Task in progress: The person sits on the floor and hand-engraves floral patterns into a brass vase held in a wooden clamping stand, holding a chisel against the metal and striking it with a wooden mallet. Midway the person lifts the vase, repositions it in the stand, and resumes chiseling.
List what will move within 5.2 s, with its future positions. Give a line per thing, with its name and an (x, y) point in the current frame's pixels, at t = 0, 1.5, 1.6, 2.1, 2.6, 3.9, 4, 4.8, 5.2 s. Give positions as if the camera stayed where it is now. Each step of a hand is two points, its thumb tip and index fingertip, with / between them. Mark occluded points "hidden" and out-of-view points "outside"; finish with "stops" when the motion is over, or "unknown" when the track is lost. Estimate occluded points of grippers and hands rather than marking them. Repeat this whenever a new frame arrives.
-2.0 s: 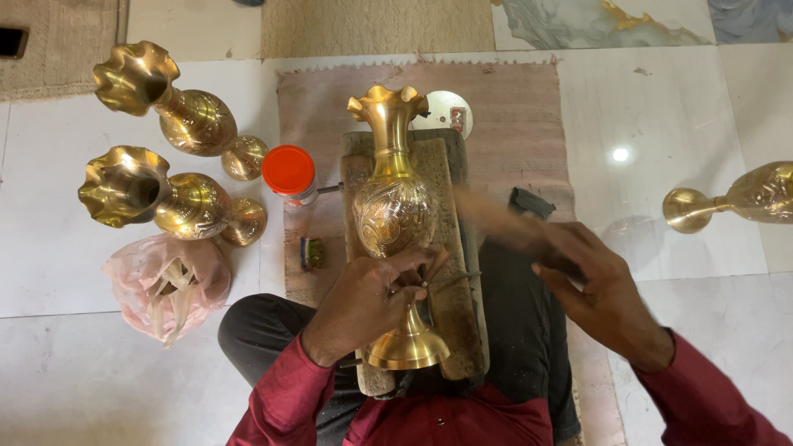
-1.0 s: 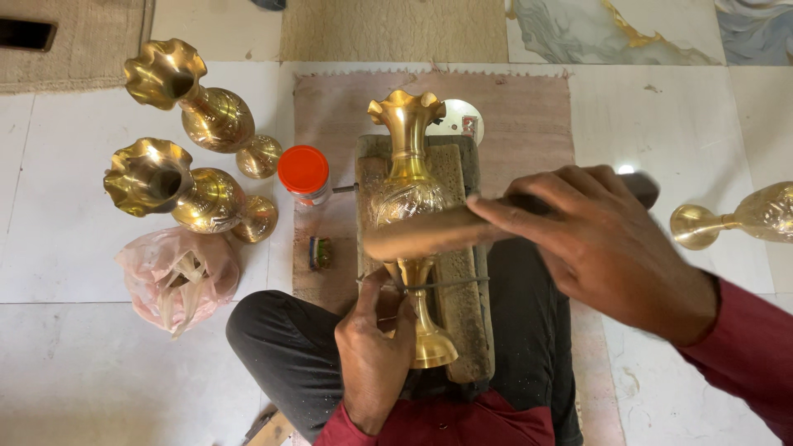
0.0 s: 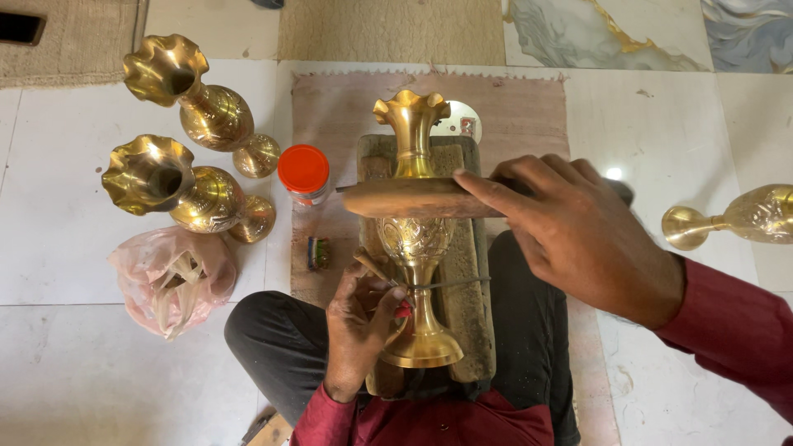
wooden mallet: (483, 197) (553, 250) (538, 242) (521, 234) (500, 203) (487, 197) (471, 200) (554, 238) (569, 239)
metal chisel: (378, 273) (427, 275) (426, 278) (429, 277) (401, 271) (379, 272) (375, 270) (440, 280) (443, 278)
left hand: (400, 294)/(382, 262) (421, 301)/(439, 278) (420, 301)/(438, 278) (418, 297)/(435, 279) (409, 294)/(403, 265) (396, 290)/(383, 273) (397, 284)/(389, 271) (427, 301)/(448, 270) (427, 297)/(454, 265)
right hand: (520, 227)/(467, 181) (569, 271)/(547, 236) (566, 269)/(543, 231) (558, 259)/(527, 216) (526, 226)/(470, 189) (505, 214)/(439, 193) (499, 222)/(445, 190) (559, 282)/(555, 234) (564, 282)/(570, 250)

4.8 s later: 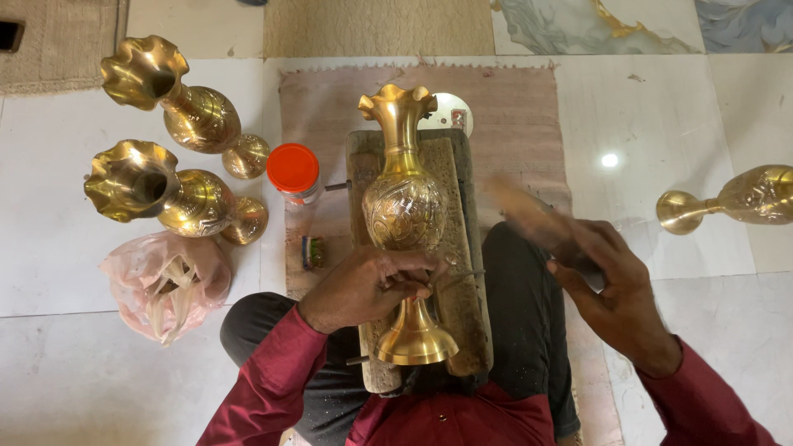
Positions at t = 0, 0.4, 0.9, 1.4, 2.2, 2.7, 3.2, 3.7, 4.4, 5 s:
wooden mallet: (548, 228) (563, 228) (514, 252) (545, 254) (510, 248) (539, 206) (568, 227) (551, 268) (445, 328) (448, 320)
metal chisel: (435, 275) (438, 273) (434, 273) (443, 272) (422, 267) (422, 267) (435, 278) (432, 290) (351, 274) (363, 275)
left hand: (423, 296)/(442, 264) (422, 292)/(448, 259) (426, 299)/(438, 258) (434, 297)/(447, 260) (420, 294)/(428, 259) (421, 293)/(426, 252) (418, 298)/(445, 263) (414, 303)/(444, 280) (368, 278)/(347, 256) (382, 289)/(361, 258)
right hand: (554, 272)/(548, 225) (560, 272)/(564, 240) (540, 290)/(523, 242) (555, 286)/(554, 238) (535, 286)/(521, 238) (553, 254)/(551, 197) (565, 284)/(560, 238) (577, 288)/(576, 249) (445, 369)/(459, 334) (448, 350)/(462, 324)

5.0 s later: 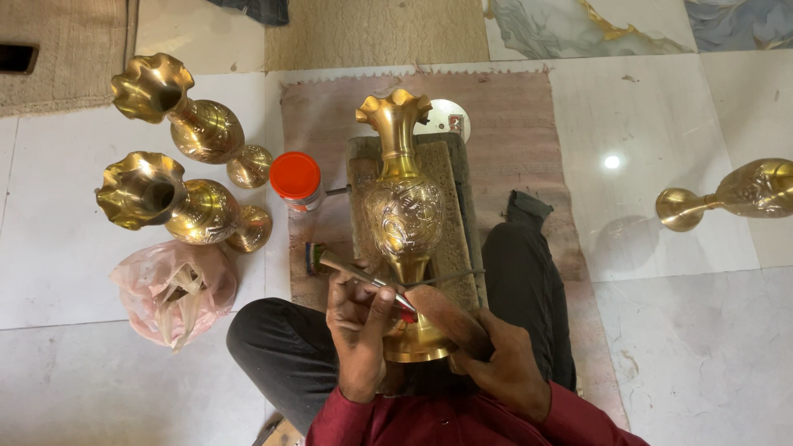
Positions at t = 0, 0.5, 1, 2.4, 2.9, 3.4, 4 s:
wooden mallet: (451, 322) (435, 354) (446, 345) (517, 226) (458, 216) (467, 213) (491, 209)
metal chisel: (365, 278) (358, 275) (362, 276) (376, 282) (376, 278) (378, 279) (394, 265)
left hand: (384, 291)/(363, 261) (375, 285)/(359, 260) (380, 285)/(361, 259) (397, 294)/(375, 273) (397, 293)/(373, 273) (397, 292)/(370, 265) (406, 289)/(389, 254)
right hand: (452, 352)/(465, 325) (455, 366)/(453, 330) (453, 365)/(462, 327) (539, 241)/(479, 214) (500, 246)/(442, 195) (493, 227)/(433, 209) (532, 230)/(476, 193)

